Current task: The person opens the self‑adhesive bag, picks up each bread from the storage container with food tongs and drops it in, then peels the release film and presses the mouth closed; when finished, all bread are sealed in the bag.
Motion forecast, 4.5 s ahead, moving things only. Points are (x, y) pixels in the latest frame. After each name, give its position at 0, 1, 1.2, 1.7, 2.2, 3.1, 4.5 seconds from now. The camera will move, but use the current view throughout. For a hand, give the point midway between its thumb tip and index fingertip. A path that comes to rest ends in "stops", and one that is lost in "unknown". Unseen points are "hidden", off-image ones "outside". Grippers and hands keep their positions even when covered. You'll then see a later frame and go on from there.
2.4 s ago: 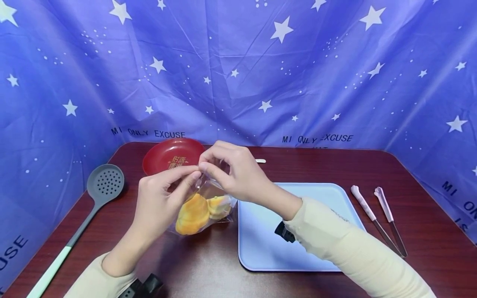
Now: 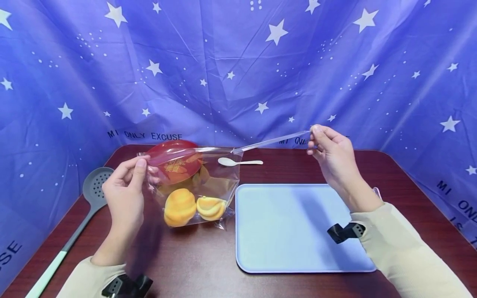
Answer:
thin clear release film strip: (274, 140) (302, 169) (275, 177) (216, 230) (226, 245) (243, 266) (247, 273)
right hand: (316, 128) (298, 146) (272, 165) (209, 221) (210, 263) outside (230, 179)

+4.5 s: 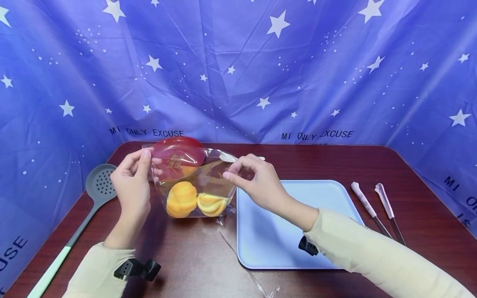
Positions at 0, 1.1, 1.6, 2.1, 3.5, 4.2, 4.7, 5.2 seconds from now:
clear plastic bag with two bread rolls: (195, 185) (192, 190) (192, 187) (194, 186) (195, 190) (197, 195) stops
left hand: (152, 149) (146, 157) (152, 164) (153, 162) (151, 165) (153, 167) (151, 175) (150, 177)
right hand: (230, 176) (231, 172) (234, 166) (234, 166) (238, 164) (244, 169) (246, 173) (244, 174)

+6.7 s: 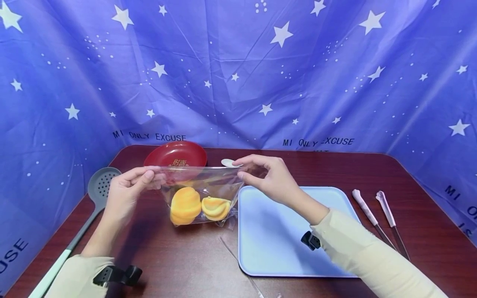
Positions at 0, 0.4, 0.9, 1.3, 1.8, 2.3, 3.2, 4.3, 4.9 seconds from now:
clear plastic bag with two bread rolls: (200, 196) (199, 196) (199, 201) (200, 206) (200, 206) (197, 201) (201, 206) (200, 207) (184, 228)
left hand: (157, 172) (158, 169) (169, 168) (180, 171) (177, 168) (162, 161) (163, 162) (152, 178) (125, 196)
right hand: (239, 170) (221, 178) (196, 183) (187, 186) (201, 192) (225, 193) (254, 201) (250, 191) (238, 211)

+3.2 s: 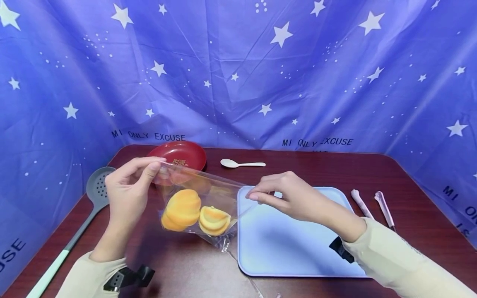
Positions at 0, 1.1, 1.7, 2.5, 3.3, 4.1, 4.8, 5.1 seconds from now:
clear plastic bag with two bread rolls: (200, 206) (199, 207) (184, 228) (189, 233) (193, 227) (190, 241) stops
left hand: (163, 162) (152, 178) (124, 196) (154, 186) (169, 179) (170, 193) (166, 198) (167, 196)
right hand: (254, 201) (250, 191) (238, 211) (232, 191) (233, 187) (231, 199) stops

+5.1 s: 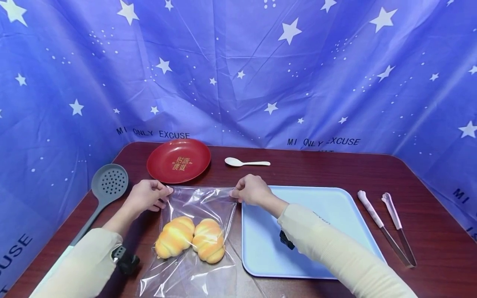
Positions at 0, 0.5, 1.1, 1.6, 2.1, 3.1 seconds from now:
left hand: (172, 194) (170, 196) (174, 196) (176, 195) (170, 192) (167, 173)
right hand: (235, 197) (238, 193) (241, 197) (243, 196) (256, 189) (303, 172)

